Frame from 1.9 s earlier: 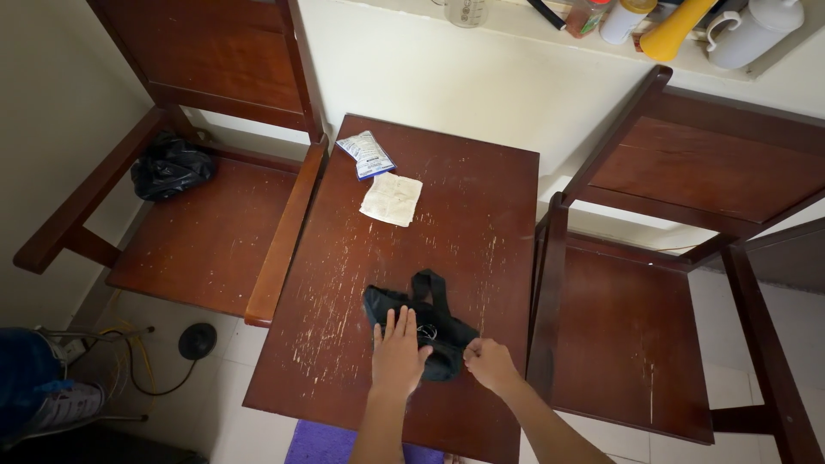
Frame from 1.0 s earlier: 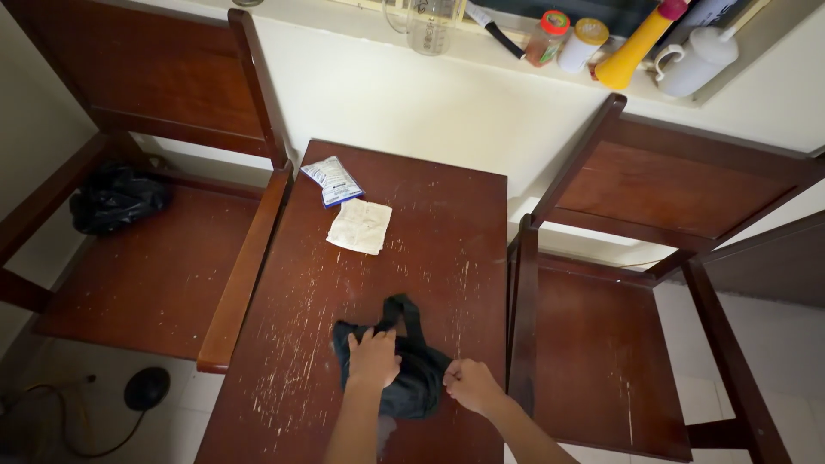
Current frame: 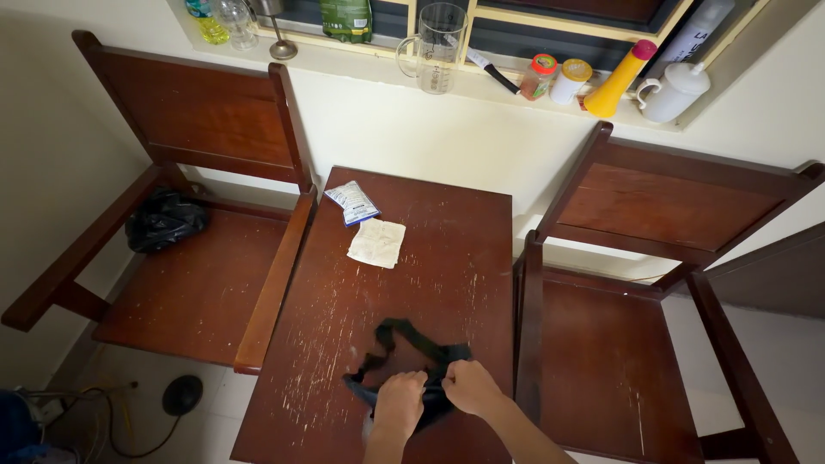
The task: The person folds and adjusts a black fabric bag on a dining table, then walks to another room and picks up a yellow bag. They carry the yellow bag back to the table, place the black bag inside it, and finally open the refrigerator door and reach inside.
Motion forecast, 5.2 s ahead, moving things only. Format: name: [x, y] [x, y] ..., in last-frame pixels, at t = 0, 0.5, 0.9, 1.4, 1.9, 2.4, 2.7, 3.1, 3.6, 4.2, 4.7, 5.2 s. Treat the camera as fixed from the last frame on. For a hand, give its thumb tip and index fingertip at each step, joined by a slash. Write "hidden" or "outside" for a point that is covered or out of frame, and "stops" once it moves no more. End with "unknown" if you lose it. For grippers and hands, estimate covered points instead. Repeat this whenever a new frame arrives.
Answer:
black fabric waist bag: [428, 397] [427, 385] [417, 376] [406, 374] [395, 378] [395, 373] [395, 375] [396, 374] [412, 382] [406, 384] [400, 385] [402, 389]
left hand: [419, 389]/[422, 387] [426, 387]/[421, 386] [424, 390]/[423, 385] [435, 389]/[434, 378] [431, 383]/[430, 375] [433, 373]/[428, 373] [436, 372]/[430, 376] [429, 375]/[425, 375] [397, 376]/[391, 378] [370, 390]/[365, 391] [356, 401]/[347, 408] [354, 404]/[333, 404]
right hand: [446, 381]/[451, 385] [453, 380]/[452, 388] [440, 383]/[446, 390] [437, 385]/[442, 384] [449, 384]/[435, 366] [445, 377]/[436, 361] [445, 377]/[437, 369] [443, 382]/[435, 367] [443, 377]/[440, 365] [443, 374]/[438, 361] [438, 378]/[435, 366] [440, 371]/[436, 359]

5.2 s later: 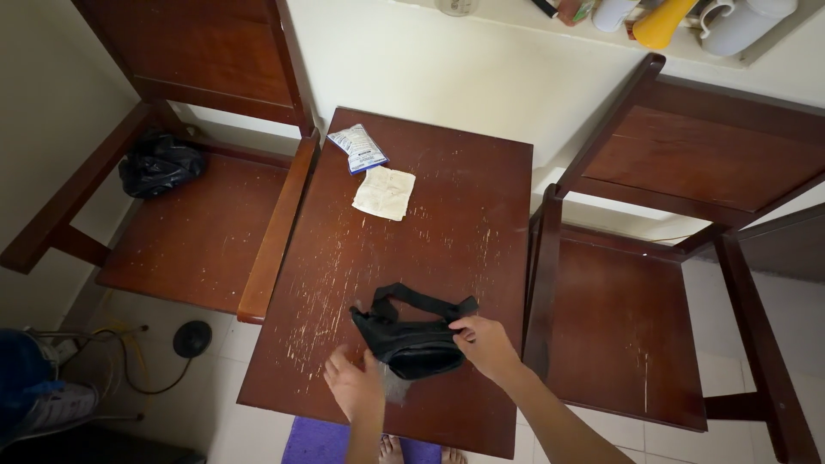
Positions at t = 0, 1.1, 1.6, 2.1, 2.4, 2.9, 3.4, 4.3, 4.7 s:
black fabric waist bag: [415, 347] [410, 345] [419, 344] [422, 346] [422, 346] [402, 349] [391, 344] [419, 346] [414, 342]
left hand: [366, 351]/[347, 348] [425, 374]/[422, 375] [415, 363]/[414, 331] [410, 360]/[414, 341] [411, 365]/[415, 341] [416, 371]/[420, 346] [423, 355]/[424, 349] [403, 343]/[402, 343] [396, 342]/[395, 341]
right hand: [456, 337]/[453, 325] [466, 358]/[462, 361] [467, 355]/[468, 359] [466, 347]/[467, 353] [470, 344]/[470, 347] [426, 363]/[431, 360] [434, 343]/[429, 346] [442, 348]/[439, 344] [440, 348]/[437, 340]

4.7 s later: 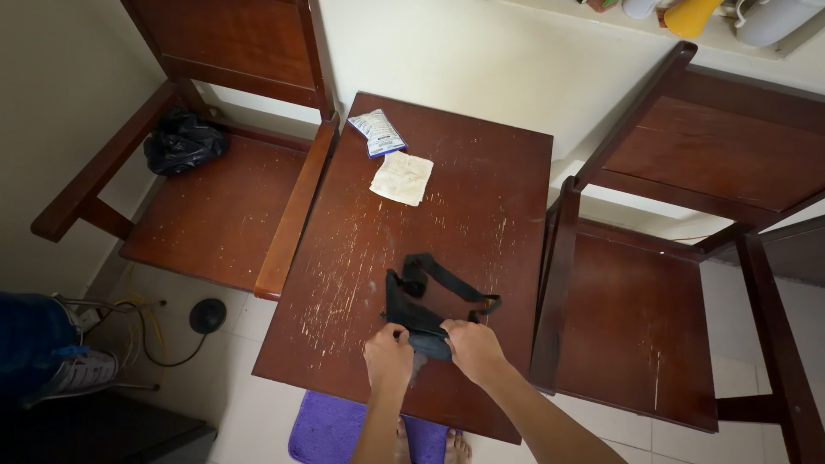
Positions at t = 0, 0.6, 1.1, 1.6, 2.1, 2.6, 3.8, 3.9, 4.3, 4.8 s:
black fabric waist bag: [423, 334] [418, 334] [421, 330] [424, 325] [424, 327] [425, 326] [434, 332] [436, 328] [441, 305] [450, 295]
left hand: [404, 332]/[403, 332] [378, 338]/[376, 337] [379, 340]/[380, 341] [391, 345]/[396, 345] [396, 334]/[400, 335] [396, 337]/[400, 335] [386, 286]/[420, 285] [388, 287]/[419, 290] [393, 311]/[412, 306] [415, 343]/[435, 348]
right hand: [448, 340]/[446, 332] [451, 341]/[446, 331] [448, 345]/[446, 337] [428, 350]/[433, 330] [442, 339]/[441, 332] [446, 347]/[437, 331] [452, 347]/[442, 329] [453, 341]/[445, 323] [454, 300]/[453, 292] [476, 273]/[471, 264]

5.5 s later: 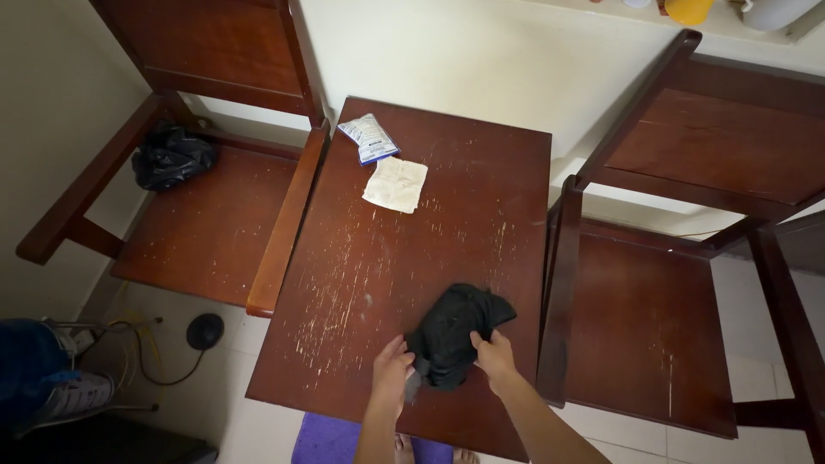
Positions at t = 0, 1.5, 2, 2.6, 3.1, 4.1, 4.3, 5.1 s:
black fabric waist bag: [455, 333] [433, 409] [433, 409] hidden hidden hidden hidden hidden
left hand: [408, 355]/[401, 338] [381, 386]/[363, 367] outside outside unknown
right hand: [473, 332]/[477, 326] [413, 368]/[417, 358] outside/[238, 457] outside unknown

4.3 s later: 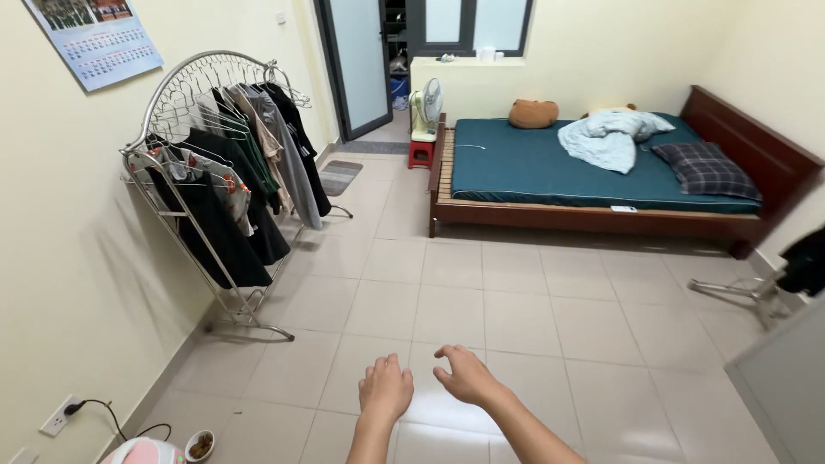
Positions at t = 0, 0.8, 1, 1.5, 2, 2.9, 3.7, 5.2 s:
left hand: [406, 374]/[393, 363] [387, 219]/[379, 217] [383, 197]/[376, 196] [372, 156]/[367, 156] [372, 131]/[368, 133] [374, 97]/[371, 98] [381, 69]/[379, 69] [392, 58]/[388, 59]
right hand: [438, 371]/[442, 358] [409, 219]/[412, 216] [403, 194]/[405, 191] [390, 153]/[392, 152] [388, 128]/[390, 129] [384, 96]/[386, 97] [386, 68]/[388, 68] [397, 61]/[397, 61]

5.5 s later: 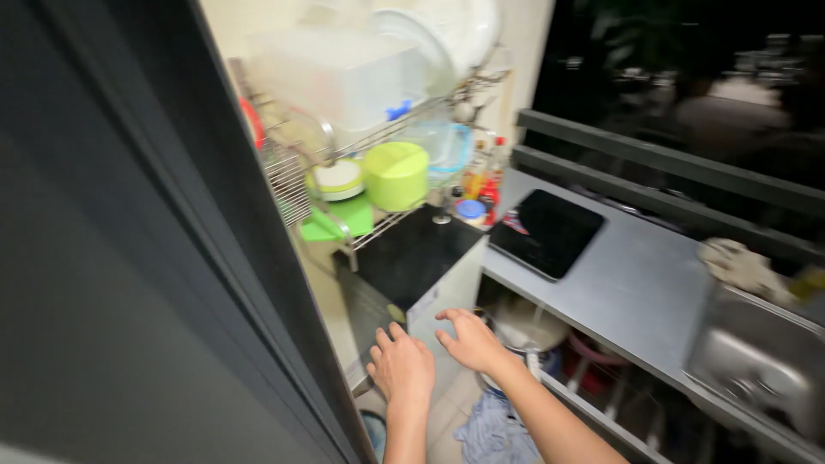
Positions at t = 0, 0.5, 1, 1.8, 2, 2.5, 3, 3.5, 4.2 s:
yellow printed plastic bag: hidden outside outside outside hidden hidden hidden hidden [206, 225]
left hand: [414, 341]/[392, 326] [359, 313]/[330, 312] [323, 278]/[289, 278] [152, 215]/[101, 213] [68, 160]/[4, 155] outside outside outside [259, 307]/[245, 308]
right hand: [440, 334]/[441, 318] [385, 289]/[377, 275] [342, 256]/[332, 243] [71, 132]/[124, 97] outside outside outside outside [260, 259]/[236, 248]

